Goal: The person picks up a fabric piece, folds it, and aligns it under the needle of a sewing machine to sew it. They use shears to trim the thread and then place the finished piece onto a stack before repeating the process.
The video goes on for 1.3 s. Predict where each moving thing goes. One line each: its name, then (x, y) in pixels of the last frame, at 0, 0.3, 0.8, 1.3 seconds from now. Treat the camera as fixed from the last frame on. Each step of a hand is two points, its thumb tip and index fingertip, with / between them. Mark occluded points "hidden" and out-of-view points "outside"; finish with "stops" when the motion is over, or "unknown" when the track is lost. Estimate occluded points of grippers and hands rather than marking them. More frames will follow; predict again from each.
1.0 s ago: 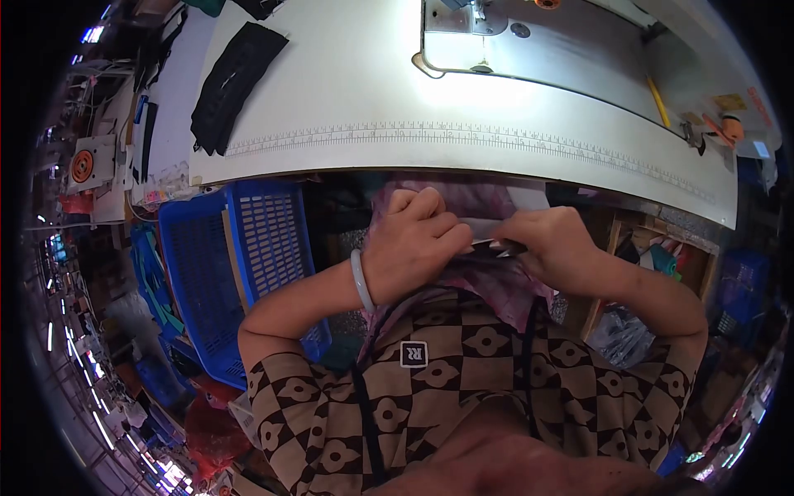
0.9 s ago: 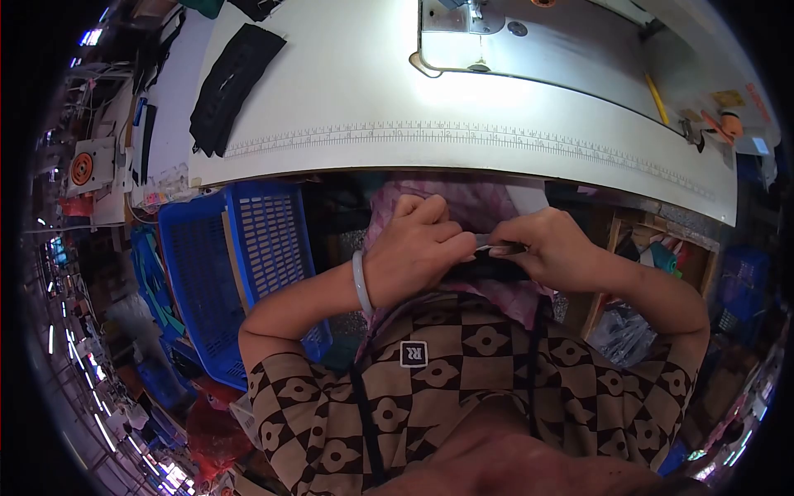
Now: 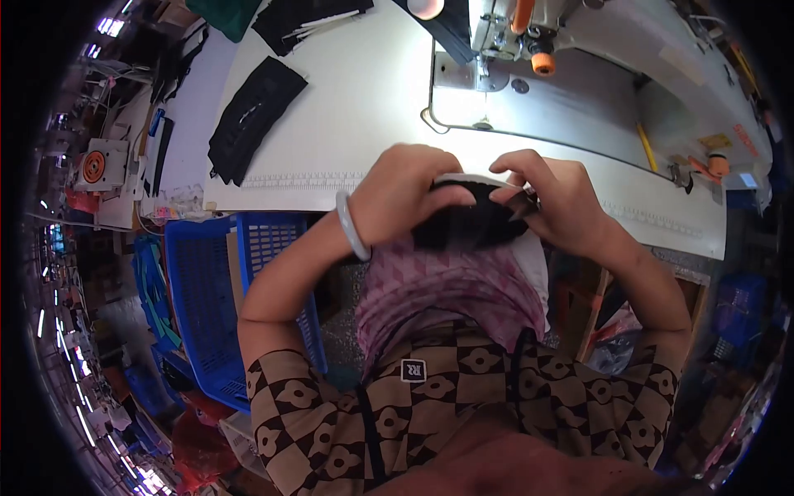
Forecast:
black fabric piece with zipper and glossy logo: (469, 219) (451, 180) (451, 167) (457, 147)
small metal thread shears: (522, 206) (509, 152) (510, 157) (518, 130)
left hand: (467, 197)/(451, 177) (451, 120)/(435, 103) (468, 164)/(476, 122) (477, 146)/(486, 99)
right hand: (502, 194)/(497, 163) (489, 151)/(487, 112) (498, 158)/(490, 126) (524, 113)/(502, 98)

